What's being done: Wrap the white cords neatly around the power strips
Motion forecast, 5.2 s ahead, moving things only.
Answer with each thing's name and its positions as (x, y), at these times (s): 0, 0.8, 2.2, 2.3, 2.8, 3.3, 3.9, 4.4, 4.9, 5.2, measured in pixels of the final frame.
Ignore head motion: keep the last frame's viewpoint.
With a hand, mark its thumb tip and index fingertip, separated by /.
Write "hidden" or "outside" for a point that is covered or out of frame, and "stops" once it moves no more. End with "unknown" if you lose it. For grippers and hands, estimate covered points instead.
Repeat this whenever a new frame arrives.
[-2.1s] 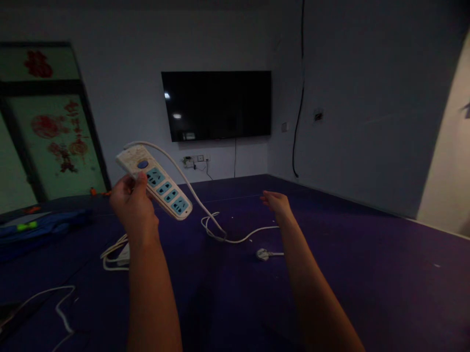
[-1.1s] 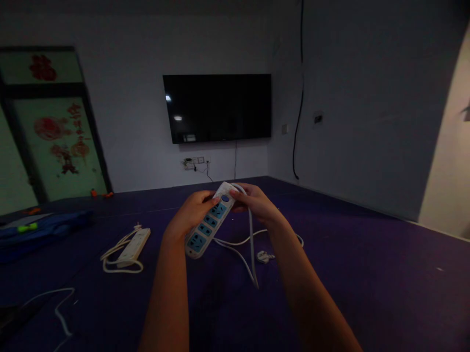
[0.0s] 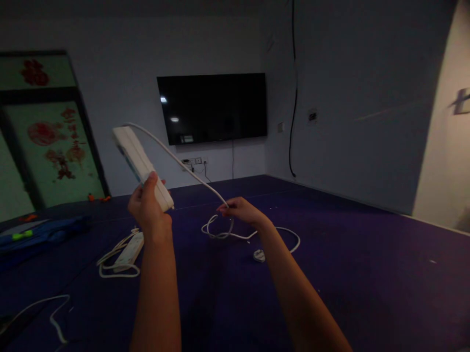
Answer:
white power strip with blue sockets and cord: (142, 168) (133, 168) (178, 169) (182, 173) (217, 188) (213, 186) (191, 181) (118, 187) (155, 183) (177, 181)
left hand: (155, 174)/(155, 180) (147, 174)/(147, 181) (188, 175)/(183, 181) (190, 175)/(188, 183) (220, 190)/(222, 193) (217, 187)/(219, 194) (202, 183)/(206, 191) (114, 190)/(130, 189) unknown
right hand: (219, 212)/(217, 212) (228, 199)/(227, 209) (260, 177)/(253, 179) (256, 175)/(248, 178) (233, 179)/(226, 184) (223, 199)/(225, 181) (224, 205)/(225, 209) (269, 204)/(265, 204) unknown

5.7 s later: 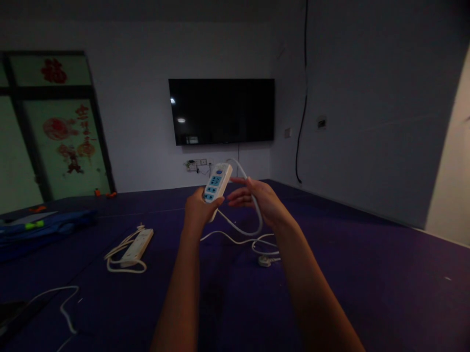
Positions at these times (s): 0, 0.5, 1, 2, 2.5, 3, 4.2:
white power strip with blue sockets and cord: (217, 187) (216, 189) (212, 179) (229, 209) (235, 213) (251, 197) (192, 179)
left hand: (223, 198)/(213, 195) (220, 194)/(214, 196) (219, 183)/(213, 188) (206, 213)/(221, 199) (213, 218)/(227, 206) (240, 218)/(241, 195) (192, 196)/(178, 183)
right hand: (245, 176)/(228, 183) (268, 174)/(262, 177) (240, 194)/(242, 206) (242, 195)/(248, 195) (245, 200)/(249, 202) (259, 189)/(256, 195) (231, 202)/(228, 208)

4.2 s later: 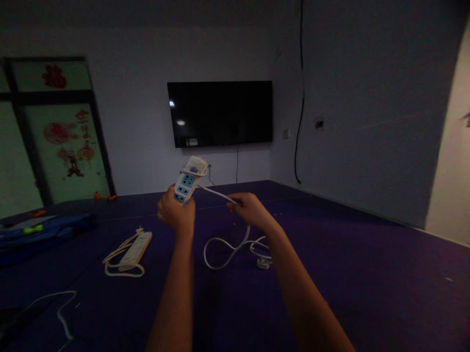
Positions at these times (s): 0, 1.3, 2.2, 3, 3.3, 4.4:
white power strip with blue sockets and cord: (189, 182) (220, 214) (230, 215) (211, 181) (198, 183) (222, 222)
left hand: (189, 198)/(175, 186) (194, 216)/(213, 201) (210, 229)/(220, 205) (211, 201)/(201, 184) (195, 201)/(187, 185) (202, 219)/(215, 210)
right hand: (228, 205)/(226, 211) (232, 196)/(233, 195) (233, 196)/(226, 197) (220, 197)/(216, 201) (213, 207)/(215, 219) (230, 206)/(233, 207)

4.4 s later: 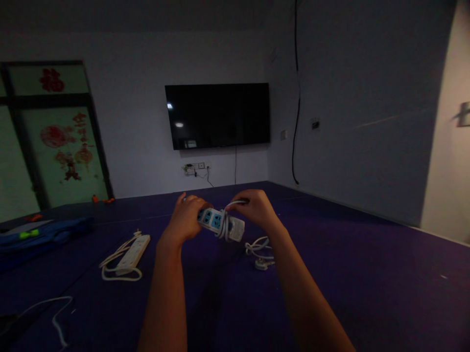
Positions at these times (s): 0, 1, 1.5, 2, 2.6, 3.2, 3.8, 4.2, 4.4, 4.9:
white power strip with blue sockets and cord: (220, 224) (246, 219) (237, 215) (231, 205) (214, 186) (201, 190) (202, 191) (222, 205) (223, 210) (233, 226)
left hand: (199, 221)/(212, 212) (224, 229)/(235, 208) (220, 227)/(229, 207) (218, 221)/(222, 199) (210, 205)/(203, 190) (195, 205)/(187, 190) (192, 206)/(187, 190) (202, 211)/(213, 197) (207, 212)/(216, 203) (217, 215)/(226, 212)
right hand: (227, 208)/(230, 208) (240, 199)/(242, 204) (241, 193)/(238, 206) (234, 196)/(235, 200) (219, 202)/(217, 207) (220, 217)/(222, 222) (222, 210)/(226, 213) (235, 203)/(236, 202) (232, 206)/(233, 206) (229, 209)/(232, 208)

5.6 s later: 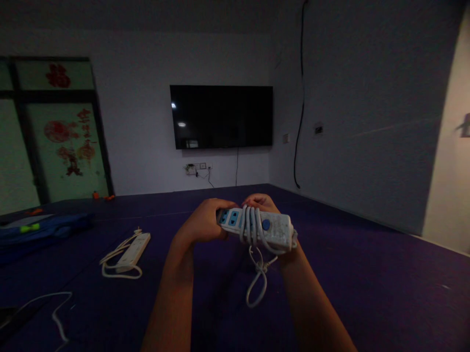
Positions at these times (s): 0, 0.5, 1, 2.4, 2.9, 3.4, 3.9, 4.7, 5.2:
white power strip with blue sockets and cord: (253, 226) (224, 186) (214, 186) (234, 218) (242, 248) (248, 245) (236, 200) (161, 173) (161, 174)
left hand: (228, 235)/(242, 218) (230, 206)/(220, 192) (214, 202)/(203, 188) (216, 229)/(225, 214) (215, 263)/(227, 241) (224, 258)/(238, 232) (229, 221)/(228, 189) (173, 186)/(148, 173) (172, 188)/(147, 174)
right hand: (246, 202)/(246, 208) (227, 204)/(229, 211) (229, 212)/(232, 222) (250, 216)/(251, 209) (247, 235)/(248, 224) (240, 223)/(238, 223) unknown

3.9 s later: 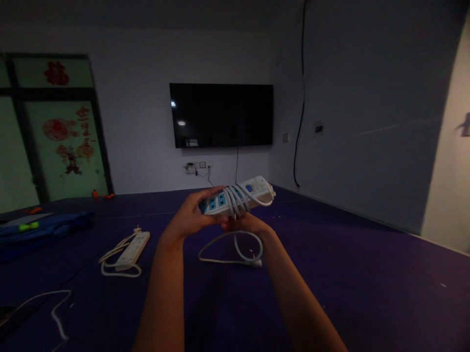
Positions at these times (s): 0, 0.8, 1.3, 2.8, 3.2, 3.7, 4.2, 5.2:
white power strip with blue sockets and cord: (235, 198) (160, 171) (160, 173) (247, 186) (226, 180) (203, 179) (175, 184) (252, 230)
left hand: (228, 220)/(227, 188) (172, 185)/(146, 172) (171, 187)/(145, 173) (242, 208)/(232, 178) (225, 198)/(210, 173) (202, 195)/(187, 176) (179, 199)/(161, 183) (231, 233)/(248, 217)

